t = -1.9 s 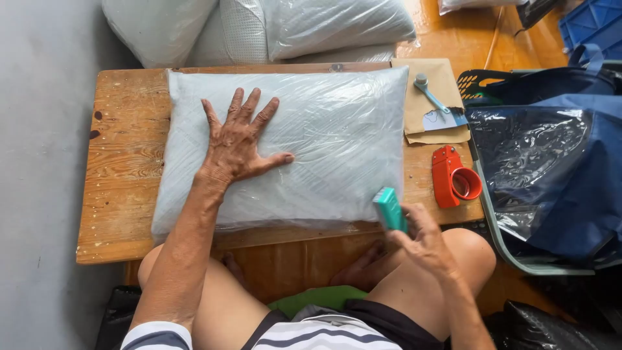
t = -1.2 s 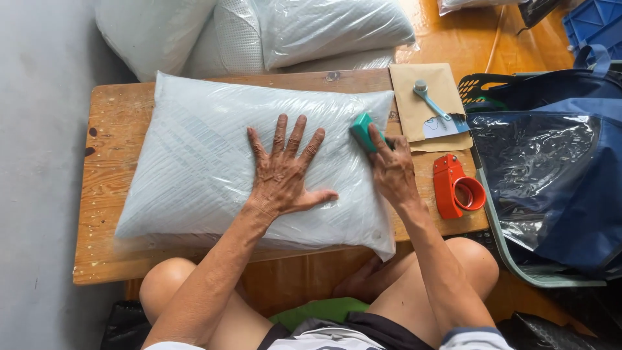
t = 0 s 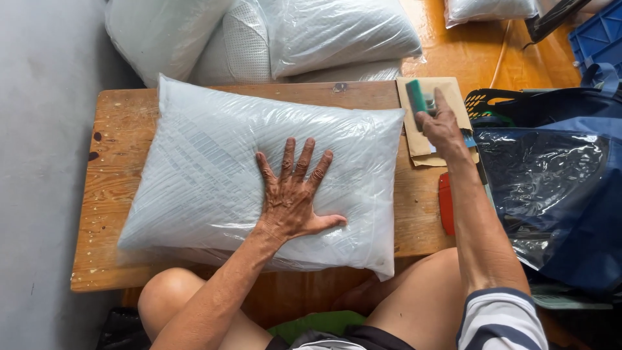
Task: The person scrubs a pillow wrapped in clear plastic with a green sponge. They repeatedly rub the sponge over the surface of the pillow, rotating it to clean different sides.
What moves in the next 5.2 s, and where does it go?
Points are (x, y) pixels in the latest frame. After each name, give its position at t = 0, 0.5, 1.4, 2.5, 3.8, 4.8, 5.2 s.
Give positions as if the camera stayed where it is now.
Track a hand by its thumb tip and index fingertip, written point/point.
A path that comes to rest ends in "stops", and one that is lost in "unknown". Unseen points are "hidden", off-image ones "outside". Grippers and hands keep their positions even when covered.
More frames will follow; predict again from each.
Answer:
green sponge: (417, 102) (382, 278) (366, 240) (372, 218) (413, 250) (392, 166) (382, 140)
left hand: (342, 222)/(331, 152) (346, 213)/(328, 144) (344, 212)/(328, 141) (346, 208)/(329, 141) (346, 216)/(328, 146) (362, 185)/(343, 121) (363, 186)/(340, 122)
right hand: (418, 117)/(438, 90) (402, 293)/(380, 268) (389, 251)/(366, 229) (380, 239)/(386, 208) (402, 256)/(431, 237) (386, 173)/(397, 157) (376, 151)/(390, 126)

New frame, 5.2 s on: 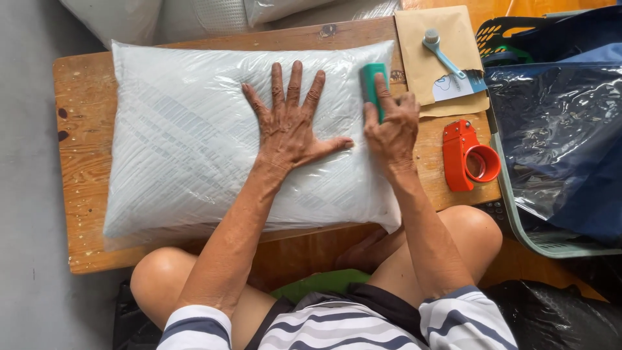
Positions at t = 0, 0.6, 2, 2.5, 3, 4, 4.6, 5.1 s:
white pillow in clear plastic: (251, 140) (250, 142) (247, 148) (251, 149) (256, 159) (260, 152) (261, 160) (250, 176)
green sponge: (375, 89) (397, 39) (400, 199) (400, 135) (412, 130) (231, 263) (227, 233) (309, 71)
left hand: (353, 146)/(323, 71) (355, 149)/(321, 73) (203, 118)/(116, 67) (189, 193)/(125, 180) (209, 227)/(145, 217) (178, 238)/(149, 223) (220, 250)/(153, 238) (240, 234)/(152, 210)
right hand: (369, 103)/(383, 72) (394, 54)/(401, 23) (391, 216)/(409, 199) (391, 152)/(409, 135) (400, 152)/(423, 133) (247, 285)/(229, 262) (246, 248)/(225, 233) (313, 87)/(316, 65)

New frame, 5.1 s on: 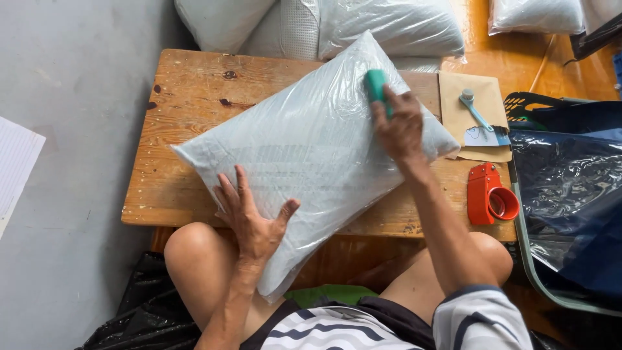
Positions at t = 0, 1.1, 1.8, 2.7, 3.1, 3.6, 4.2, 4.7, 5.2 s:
white pillow in clear plastic: (313, 161) (308, 153) (310, 154) (317, 150) (314, 151) (314, 151) (314, 156) (316, 149) (319, 147)
green sponge: (378, 90) (393, 51) (318, 84) (212, 141) (362, 52) (365, 56) (323, 22) (218, 129) (300, 119)
left hand: (300, 202)/(235, 166) (319, 224)/(240, 192) (321, 224)/(241, 192) (321, 223)/(244, 193) stops
right hand: (378, 103)/(384, 88) (392, 62)/(405, 38) (315, 91)/(321, 82) (220, 144)/(227, 150) (359, 65)/(371, 56) (374, 67)/(373, 48) (338, 40)/(332, 25) (221, 132)/(217, 132) (313, 137)/(310, 117)

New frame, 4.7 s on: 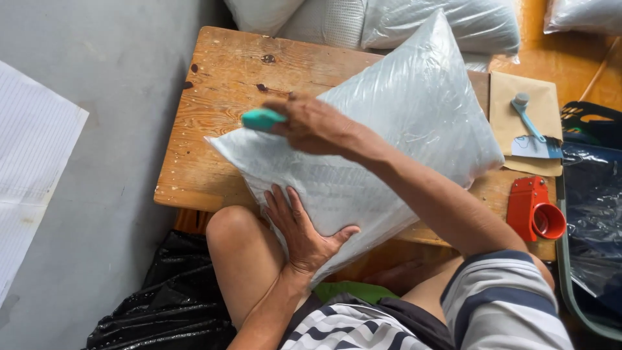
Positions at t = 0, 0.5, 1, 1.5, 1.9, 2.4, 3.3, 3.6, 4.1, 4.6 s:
white pillow in clear plastic: (360, 148) (367, 147) (368, 155) (365, 155) (372, 152) (374, 150) (371, 153) (371, 153) (379, 142) (389, 130)
green sponge: (263, 120) (349, 116) (440, 106) (498, 109) (367, 242) (358, 248) (485, 176) (394, 194) (440, 165) (384, 242)
left hand: (362, 230)/(288, 189) (361, 228)/(289, 187) (362, 234)/(290, 186) (347, 228)/(284, 181) (341, 224)/(284, 178) (347, 212)/(284, 172) (350, 204)/(286, 166) (351, 202)/(285, 167) (337, 178)/(274, 158) (345, 187)/(281, 169)
right hand: (268, 124)/(262, 122) (360, 136)/(361, 114) (438, 124)/(450, 101) (495, 125)/(511, 108) (376, 256)/(380, 232) (357, 260)/(362, 238) (469, 195)/(491, 173) (400, 208)/(401, 188) (433, 185)/(449, 161) (384, 253)/(387, 235)

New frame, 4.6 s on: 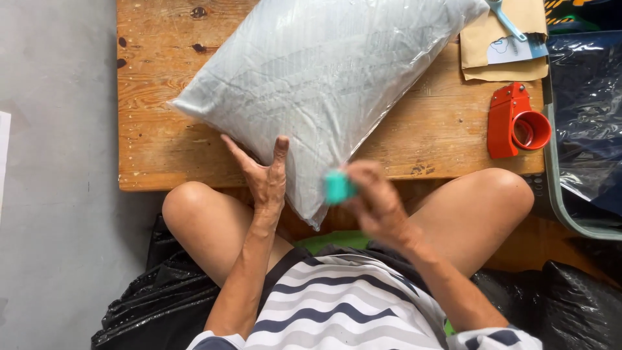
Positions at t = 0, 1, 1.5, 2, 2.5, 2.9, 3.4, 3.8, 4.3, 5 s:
white pillow in clear plastic: (326, 63) (320, 67) (320, 77) (311, 81) (307, 75) (312, 89) (302, 96) (304, 94) (311, 89) (299, 90)
green sponge: (340, 187) (298, 196) (310, 104) (356, 11) (295, 217) (304, 48) (315, 32) (239, 119) (212, 78) (246, 48)
left hand: (289, 137)/(222, 133) (248, 166)/(255, 156) (255, 168)/(278, 158) (232, 160)/(234, 149) (215, 127)/(221, 121) (235, 149)/(232, 138) (196, 160)/(228, 132) (177, 171)/(227, 127) (274, 156)/(251, 140) (262, 160)/(248, 143)
right hand: (344, 198)/(340, 179) (313, 203)/(291, 188) (330, 120)/(313, 97) (367, 29)/outside (312, 219)/(288, 214) (314, 69)/(302, 36) (320, 49)/(318, 8) (253, 132)/(228, 112) (232, 93)/(210, 75) (260, 49)/(276, 52)

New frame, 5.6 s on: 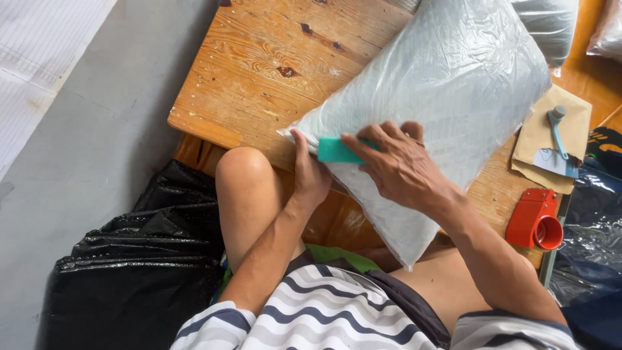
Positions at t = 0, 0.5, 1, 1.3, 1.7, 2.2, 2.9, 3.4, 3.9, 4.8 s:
white pillow in clear plastic: (432, 112) (430, 120) (436, 116) (440, 114) (440, 104) (433, 108) (438, 108) (443, 100) (446, 109) (431, 115)
green sponge: (344, 150) (402, 176) (395, 251) (443, 143) (409, 253) (395, 263) (537, 180) (514, 185) (390, 241) (364, 166)
left hand: (295, 127)/(327, 115) (300, 151)/(324, 126) (306, 127)/(335, 118) (367, 160)/(367, 161) (380, 165)/(379, 162) (405, 181)/(384, 171) (380, 194)/(342, 167) (417, 187)/(395, 176) (398, 168)/(403, 178) (328, 170)/(373, 184)
right hand: (363, 166)/(342, 137) (426, 187)/(412, 164) (416, 250)/(406, 247) (451, 172)/(450, 137) (426, 263)/(413, 233) (397, 277)/(393, 250) (519, 191)/(554, 182) (490, 190)/(533, 186) (395, 250)/(394, 231) (381, 179)/(370, 164)

